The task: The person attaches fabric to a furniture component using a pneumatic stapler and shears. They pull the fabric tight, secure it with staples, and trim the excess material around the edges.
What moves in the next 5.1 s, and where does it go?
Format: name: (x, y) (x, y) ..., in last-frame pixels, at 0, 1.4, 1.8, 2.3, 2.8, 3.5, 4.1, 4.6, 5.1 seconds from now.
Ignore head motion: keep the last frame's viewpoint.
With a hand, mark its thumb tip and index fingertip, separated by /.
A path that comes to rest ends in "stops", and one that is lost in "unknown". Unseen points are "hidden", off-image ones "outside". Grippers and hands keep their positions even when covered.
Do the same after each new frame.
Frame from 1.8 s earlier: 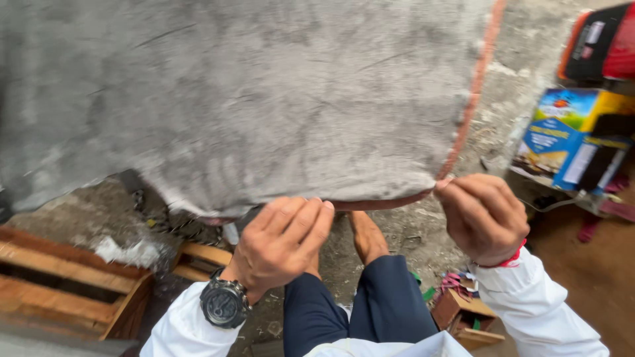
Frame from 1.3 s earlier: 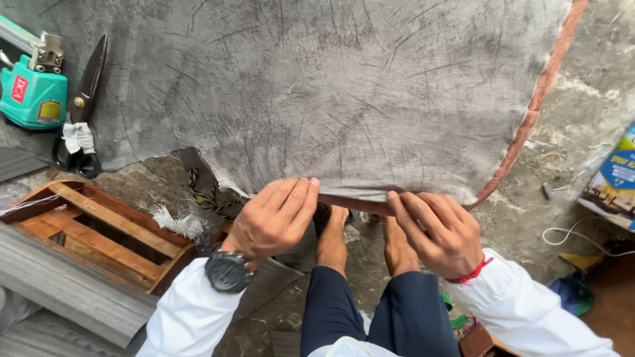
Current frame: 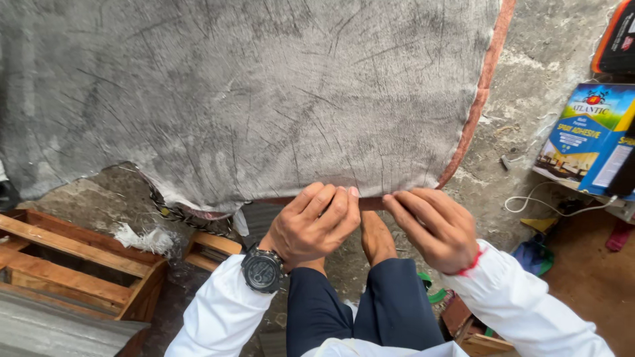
teal pneumatic stapler with orange hose: outside outside outside outside (276, 274) (320, 250) (321, 247) (344, 246) (348, 250)
gray upholstery fabric: (258, 94) (226, 54) (204, 17) (202, 40) (247, 59) (252, 60) (252, 55) (242, 46) (305, 42)
left hand: (347, 203)/(354, 192) (352, 223)/(359, 199) outside/(5, 136) outside (306, 293)/(292, 302) (359, 260)/(344, 263) (360, 258)/(345, 272) (385, 259)/(366, 275) (389, 260)/(373, 271)
right hand: (406, 215)/(394, 196) (382, 229)/(378, 196) (349, 218)/(368, 196) (359, 210)/(364, 201) (348, 211)/(349, 204) (344, 216)/(342, 208) (350, 219)/(345, 208) (344, 233)/(345, 215) (429, 233)/(419, 213)

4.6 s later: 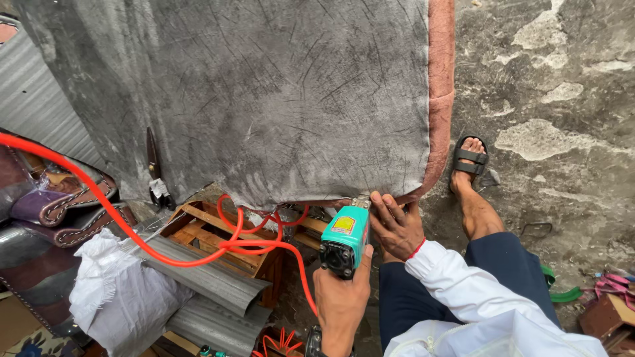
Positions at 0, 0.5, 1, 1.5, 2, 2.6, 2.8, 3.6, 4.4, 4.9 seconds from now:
teal pneumatic stapler with orange hose: (345, 236) (349, 240) (385, 240) (399, 249) (412, 247) (381, 251) (307, 270) (292, 247) (297, 248) (297, 239)
gray upholstery fabric: (253, 94) (248, 110) (248, 110) (248, 110) (248, 110) (248, 110) (248, 110) (210, 139) (212, 145) (221, 135)
left hand: (369, 249)/(359, 261) (373, 251)/(366, 258) (403, 257)/(395, 262) (423, 256)/(421, 260) (438, 252)/(433, 255) (401, 268)/(390, 271) (317, 283)/(306, 281) (295, 263)/(282, 250) (287, 262)/(278, 241) (291, 251)/(277, 231)
right hand: (372, 223)/(367, 208) (420, 228)/(401, 210) (412, 201)/(396, 196) (433, 196)/(410, 188) (446, 191)/(426, 186) (455, 190)/(432, 184) (385, 211)/(360, 202) (298, 204)/(279, 196) (301, 208)/(285, 199) (304, 210)/(296, 203)

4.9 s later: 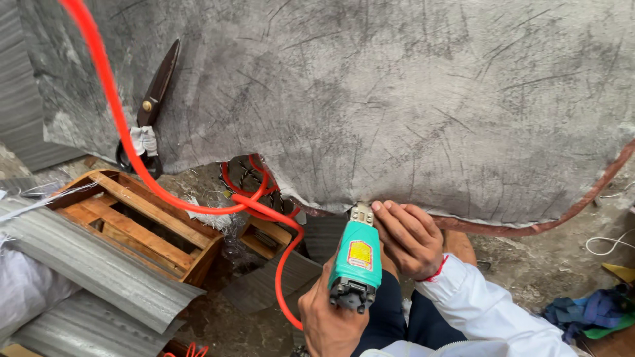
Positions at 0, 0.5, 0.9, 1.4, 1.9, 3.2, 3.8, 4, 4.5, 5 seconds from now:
teal pneumatic stapler with orange hose: (357, 260) (332, 266) (335, 279) (349, 271) (361, 270) (363, 252) (379, 262) (384, 263) (406, 266) (127, 245)
gray upholstery fabric: (352, 94) (376, 86) (340, 95) (303, 109) (318, 110) (374, 95) (383, 85) (380, 74) stops
left hand: (361, 276)/(343, 246) (356, 289)/(341, 283) (344, 304)/(322, 270) (335, 297)/(325, 258) (357, 288)/(338, 250) (388, 279)/(368, 272) (408, 284)/(387, 272) (413, 291)/(391, 269) (436, 297)/(414, 276) (144, 267)/(115, 259)
right hand: (384, 225)/(376, 214) (391, 229)/(378, 211) (382, 217)/(369, 192) (372, 211)/(361, 198) (376, 219)/(368, 206) (411, 233)/(399, 210) (439, 235)/(429, 216) (458, 241)/(448, 219) (478, 247)/(468, 229) (510, 236)/(535, 220)

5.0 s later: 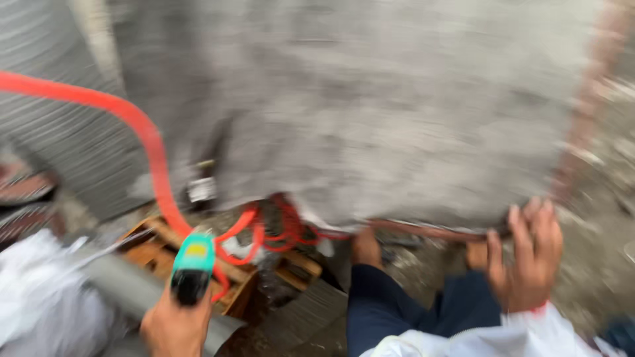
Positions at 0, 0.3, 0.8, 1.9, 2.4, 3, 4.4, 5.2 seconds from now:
teal pneumatic stapler with orange hose: (193, 266) (106, 230) (189, 189) (187, 184) stops
large black shears: (206, 171) (206, 171) (441, 149) (491, 164) stops
gray upholstery fabric: (357, 104) (357, 104) (357, 104) (330, 134) (335, 143) (341, 159) (343, 147) (339, 149)
left hand: (209, 279)/(188, 274) (115, 248)/(79, 243) (172, 194)/(169, 179) (353, 230)/(348, 219) (350, 223)/(349, 218) (350, 236)/(350, 224) (354, 233)/(353, 217) (349, 227)/(345, 217)
right hand: (488, 233)/(498, 217) (269, 208)/(239, 185) (445, 165)/(444, 156) (384, 222)/(372, 209) (372, 220)/(363, 211) (379, 228)/(373, 222) (388, 224)/(371, 218) (374, 220)/(371, 214)

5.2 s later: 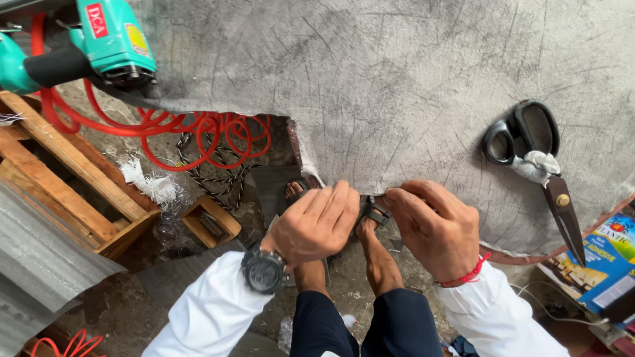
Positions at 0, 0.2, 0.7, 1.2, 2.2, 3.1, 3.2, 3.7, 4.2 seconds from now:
teal pneumatic stapler with orange hose: (97, 45) (97, 45) (97, 45) (112, 51) (330, 251) (367, 268) (364, 265) (373, 265) (359, 275)
gray upholstery fabric: (377, 84) (377, 89) (373, 76) (368, 62) (374, 72) (367, 87) (368, 85) (364, 89) (356, 67)
left hand: (349, 200)/(351, 183) (345, 207)/(348, 187) (327, 248)/(339, 226) (112, 97)/(59, 23) (379, 257)/(368, 257) (389, 280)/(363, 247) (389, 279)/(362, 243) (393, 278)/(361, 247) (384, 303)/(351, 265)
right hand: (387, 201)/(391, 192) (387, 200)/(391, 192) (398, 213)/(390, 195) (379, 210)/(361, 193) (396, 231)/(382, 204) (409, 229)/(402, 193) (407, 228)/(403, 194) (409, 228)/(405, 200) (443, 243)/(432, 219)

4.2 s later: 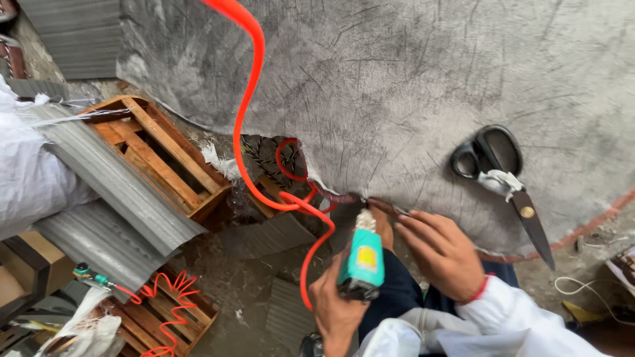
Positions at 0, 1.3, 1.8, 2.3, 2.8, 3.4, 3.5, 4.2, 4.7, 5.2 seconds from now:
teal pneumatic stapler with orange hose: (361, 260) (317, 245) (366, 245) (369, 240) (283, 237) (123, 69) (166, 61) (163, 55) stops
large black shears: (514, 194) (514, 194) (514, 194) (514, 194) (514, 194) (514, 194) (506, 198) (353, 242) (339, 260) (345, 264)
gray upholstery fabric: (377, 94) (377, 94) (388, 82) (383, 82) (378, 57) stops
left hand: (368, 284)/(345, 253) (307, 266)/(311, 225) (363, 263)/(354, 230) (371, 262)/(357, 231) (287, 258)/(274, 236) (151, 116)/(132, 84) (164, 96)/(144, 63) (344, 256)/(343, 252) (328, 276)/(320, 254) (327, 291)/(318, 259)
right hand: (416, 244)/(403, 226) (382, 216)/(378, 201) (381, 219)/(386, 201) (383, 220)/(388, 200) (404, 240)/(403, 224) (476, 226)/(507, 217) (494, 220)/(524, 204) (359, 290)/(379, 278) (356, 297)/(357, 281) (360, 303)/(358, 286)

